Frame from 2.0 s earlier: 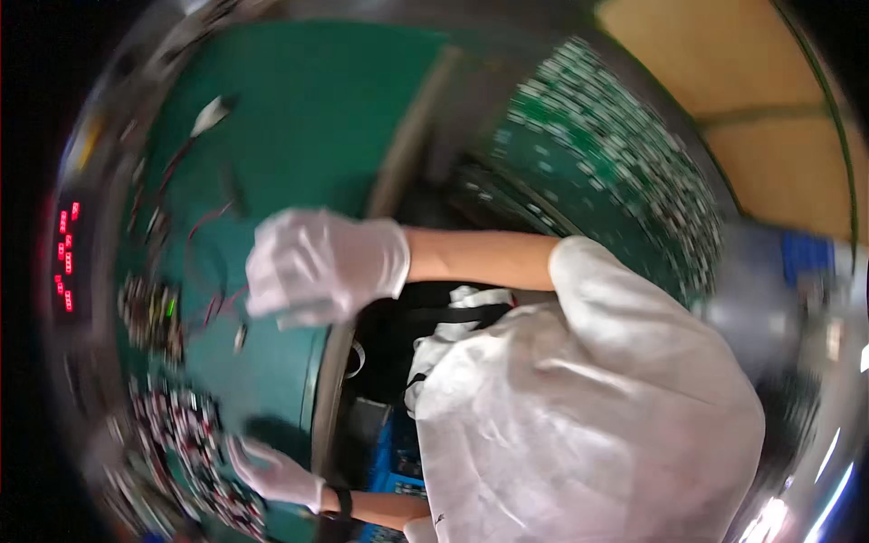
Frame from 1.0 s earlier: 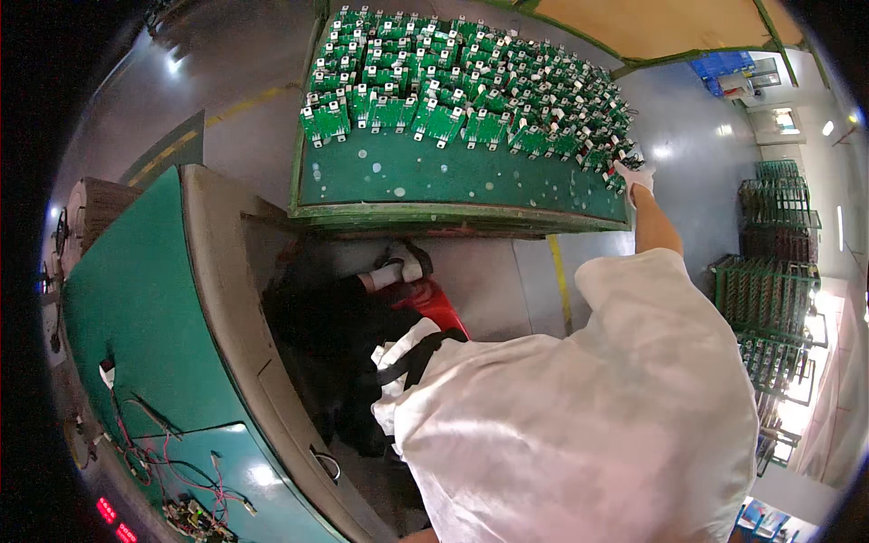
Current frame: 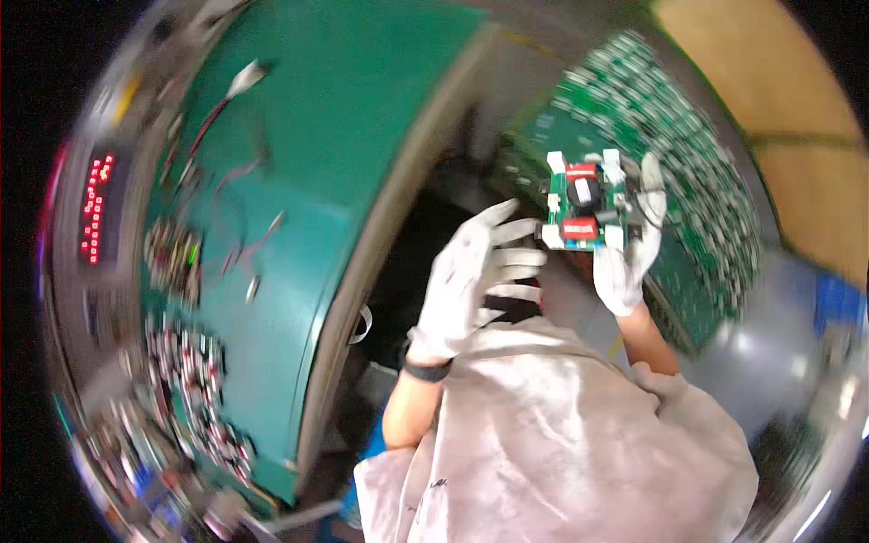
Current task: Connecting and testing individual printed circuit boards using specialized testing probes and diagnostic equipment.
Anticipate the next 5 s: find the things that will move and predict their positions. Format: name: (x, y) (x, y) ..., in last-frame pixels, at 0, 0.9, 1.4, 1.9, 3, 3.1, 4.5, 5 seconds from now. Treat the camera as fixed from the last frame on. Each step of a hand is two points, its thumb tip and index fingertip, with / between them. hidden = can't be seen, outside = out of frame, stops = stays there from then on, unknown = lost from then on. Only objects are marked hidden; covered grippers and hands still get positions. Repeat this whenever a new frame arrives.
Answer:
green circuit board with red capacitors: (584, 201) (249, 338) (235, 364) stops
white plug connector with red wires: (253, 288) (253, 260) (228, 288) (206, 269) (239, 295) stops
left hand: (485, 240)/(503, 208) (235, 344)/(242, 325) (224, 341)/(220, 335) (264, 287)/(257, 305) (265, 297)/(252, 307) (266, 296)/(252, 306) (262, 302)/(256, 309) (264, 324)/(260, 334)
right hand: (659, 186)/(627, 164) (258, 242)/(247, 243) (229, 260)/(217, 270) (211, 264)/(205, 259) (239, 290)/(239, 290) (242, 290)/(241, 290) (234, 293)/(237, 289) (181, 207)/(174, 207)

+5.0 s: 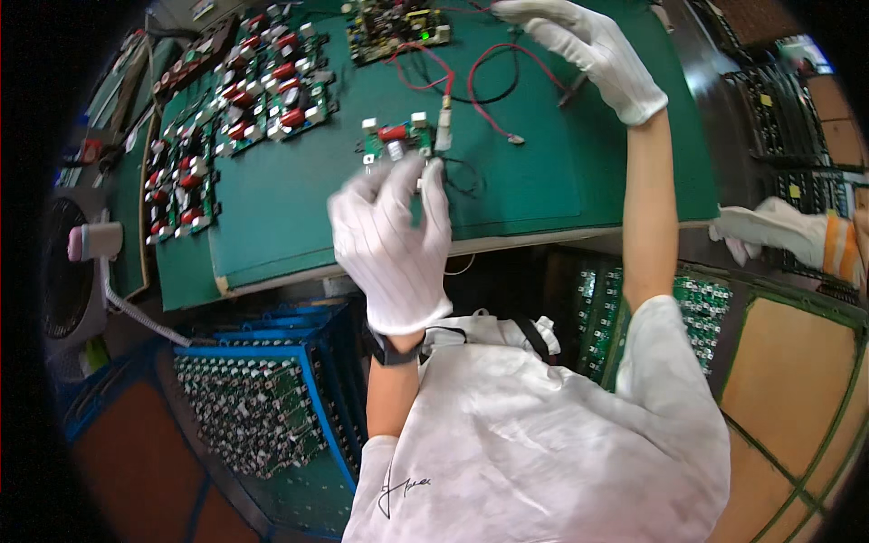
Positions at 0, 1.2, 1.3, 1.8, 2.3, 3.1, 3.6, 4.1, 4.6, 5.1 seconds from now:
red test lead wire: (472, 79) (351, 54) (361, 75) (371, 74) (377, 72) (396, 95) (361, 81) (375, 83) (381, 101) (365, 92)
gray oscilloscope probe: (573, 90) (535, 96) (521, 100) (504, 112) (491, 118) (511, 156) (477, 129) (487, 136) (492, 154) (486, 132)
left hand: (437, 172)/(421, 171) (335, 143)/(339, 132) (338, 149)/(336, 142) (356, 146)/(345, 139) (373, 166)/(360, 150) (393, 186)/(387, 180) (352, 161)/(346, 154) (358, 159)/(351, 155) (376, 181)/(372, 172) (358, 171)/(352, 165)
right hand: (531, 29)/(506, 13) (566, 76)/(544, 73) (538, 82)/(529, 81) (513, 101)/(507, 99) (488, 107)/(484, 106) (489, 157)/(480, 156) (464, 119)/(454, 125) (468, 138)/(456, 140) (476, 151)/(468, 160) (468, 134)/(461, 140)

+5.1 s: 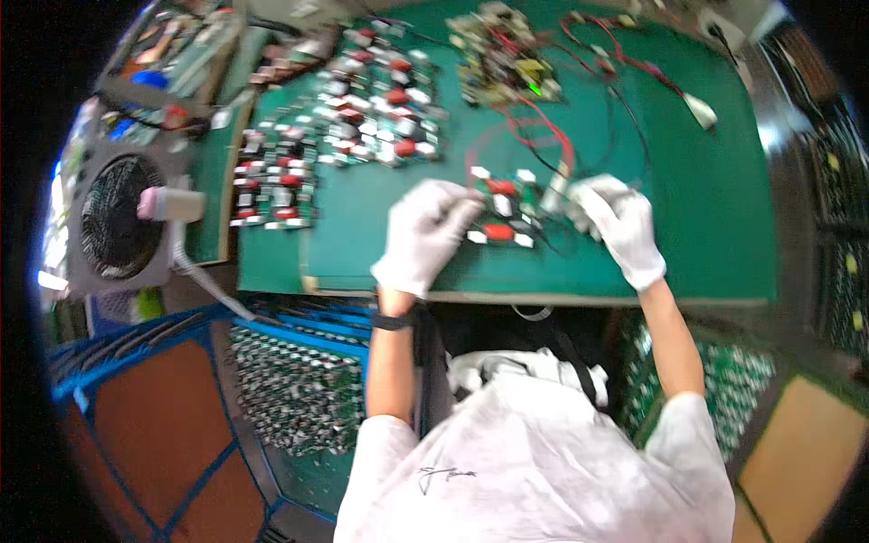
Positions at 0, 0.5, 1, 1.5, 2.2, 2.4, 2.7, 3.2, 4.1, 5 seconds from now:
red test lead wire: (492, 133) (503, 139) (495, 141) (496, 143) (521, 153) (514, 149) (535, 167) (524, 160) (487, 172) (489, 150)
gray oscilloscope probe: (595, 198) (607, 221) (601, 224) (616, 226) (583, 205) (577, 204) (582, 216) (575, 197) (522, 177) (510, 183)
left hand: (475, 207)/(470, 200) (481, 222)/(479, 210) (482, 227)/(476, 215) (483, 226)/(478, 214) (488, 209)/(484, 200) (487, 208)/(482, 203) (500, 220)/(496, 213) (499, 205)/(492, 201) (490, 209)/(484, 204) (486, 196)/(478, 189)
right hand: (579, 196)/(571, 199) (590, 211)/(581, 215) (586, 220)/(579, 219) (603, 215)/(593, 215) (544, 211)/(555, 208) (551, 222)/(549, 215) (560, 227)/(563, 228) (562, 215)/(557, 211) (505, 198)/(518, 189) (490, 205)/(508, 192)

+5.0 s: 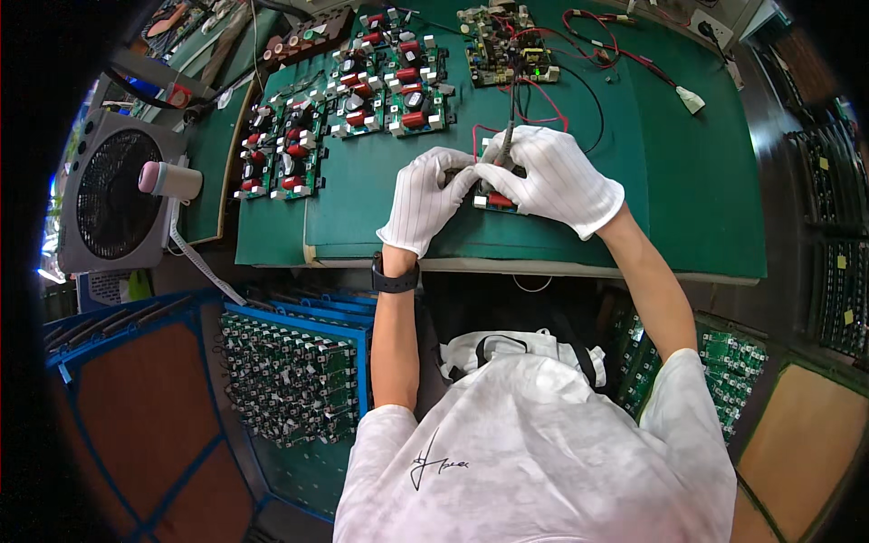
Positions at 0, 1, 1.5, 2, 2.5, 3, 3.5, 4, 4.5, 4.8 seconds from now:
green circuit board with red capacitors: (500, 182) (500, 182) (500, 182) (500, 182) (505, 182) (401, 190) (347, 174) (351, 175) stops
white plug connector with red wires: (553, 166) (553, 166) (553, 166) (563, 147) (560, 170) stops
red test lead wire: (479, 129) (499, 97) (597, 149) (597, 157) stops
gray oscilloscope probe: (501, 153) (592, 132) (654, 140) (657, 131) stops
left hand: (476, 170)/(468, 165) (517, 140)/(512, 133) (588, 204)/(570, 186) (548, 194)/(534, 191) (516, 190)/(479, 194) (405, 186)/(372, 195) (352, 162)/(325, 183) (360, 164)/(331, 179) (359, 166)/(330, 178) (327, 188)/(305, 195)
right hand: (482, 173)/(499, 163) (620, 103)/(590, 97) (622, 147)/(626, 149) (553, 148)/(568, 161) (602, 142)/(602, 141) (611, 150)/(607, 145) (609, 150)/(605, 148) (610, 152)/(604, 149) (613, 151)/(607, 147) (607, 157)/(599, 154)

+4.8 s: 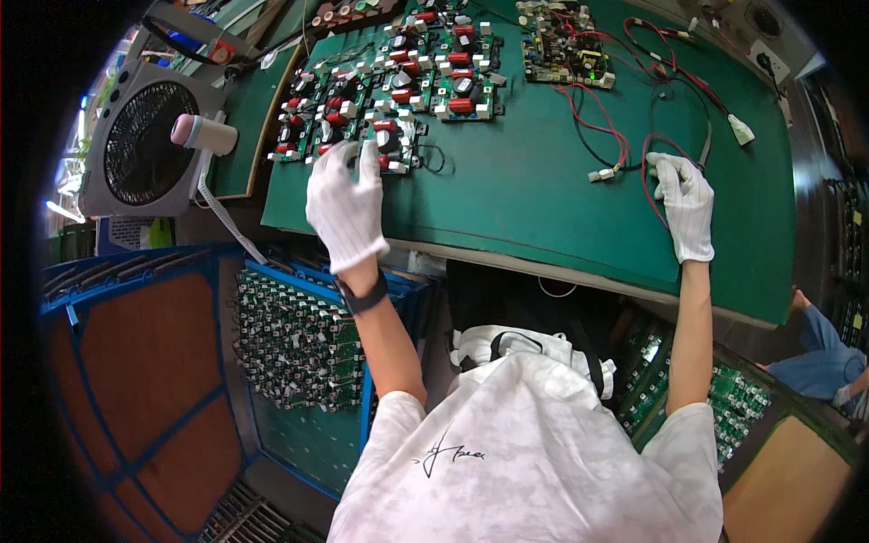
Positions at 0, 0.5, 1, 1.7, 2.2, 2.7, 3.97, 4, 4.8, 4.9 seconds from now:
green circuit board with red capacitors: hidden hidden (588, 540) (575, 540) outside (697, 431) (574, 164) stops
white plug connector with red wires: (602, 174) (602, 174) (602, 174) (602, 174) (602, 174) (602, 174) (627, 136) (626, 134) (607, 132) (605, 132)
left hand: (374, 143)/(351, 147) (572, 246)/(580, 239) (624, 350)/(645, 351) (607, 342)/(619, 336) (615, 356)/(628, 353) (690, 378)/(680, 386) (531, 136)/(518, 133) (532, 134)/(519, 128) (544, 151)/(541, 133) (542, 146)/(540, 131)
right hand: (660, 163)/(652, 159) (616, 347)/(618, 346) (593, 538)/outside (576, 531)/outside outside (675, 426)/(697, 452) (637, 142)/(634, 127) (636, 140)/(633, 125) (618, 145)/(612, 126) (615, 143)/(610, 124)

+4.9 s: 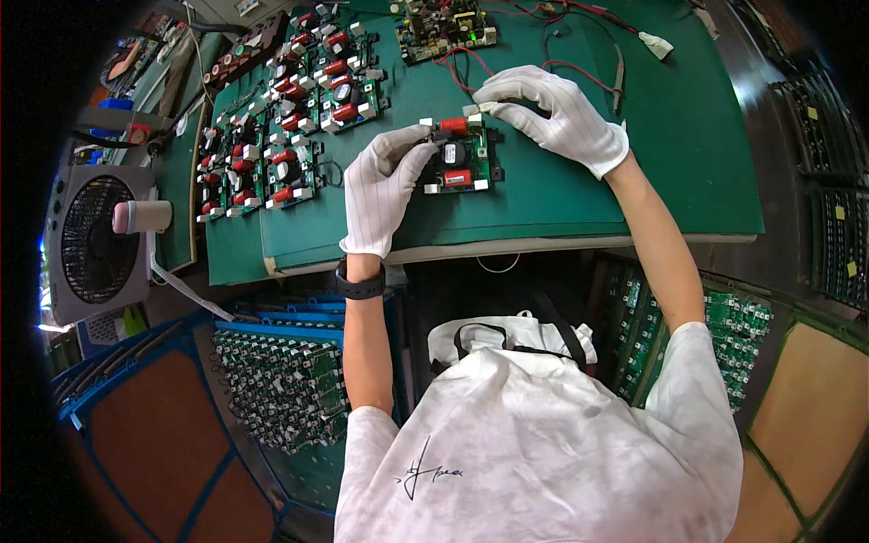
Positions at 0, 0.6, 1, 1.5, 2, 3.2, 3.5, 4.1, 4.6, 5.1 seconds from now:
white plug connector with red wires: (478, 109) (467, 116) (466, 113) (479, 101) (481, 110) (486, 109) (495, 101) (496, 121) (483, 136) (486, 133)
left hand: (425, 147)/(421, 132) (413, 129)/(428, 119) (426, 134)/(432, 111) (446, 114)/(444, 129) (452, 140)/(435, 115) (459, 117)/(465, 87) (463, 106)/(470, 95) (446, 137)/(452, 117) (440, 134)/(450, 110) (436, 136)/(459, 115)
right hand: (495, 115)/(485, 98) (486, 120)/(477, 103) (485, 118)/(472, 101) (497, 110)/(488, 93) (500, 117)/(490, 101) (504, 118)/(495, 101) (513, 109)/(504, 93) (516, 124)/(503, 109) (502, 139)/(489, 124) (502, 138)/(490, 122)

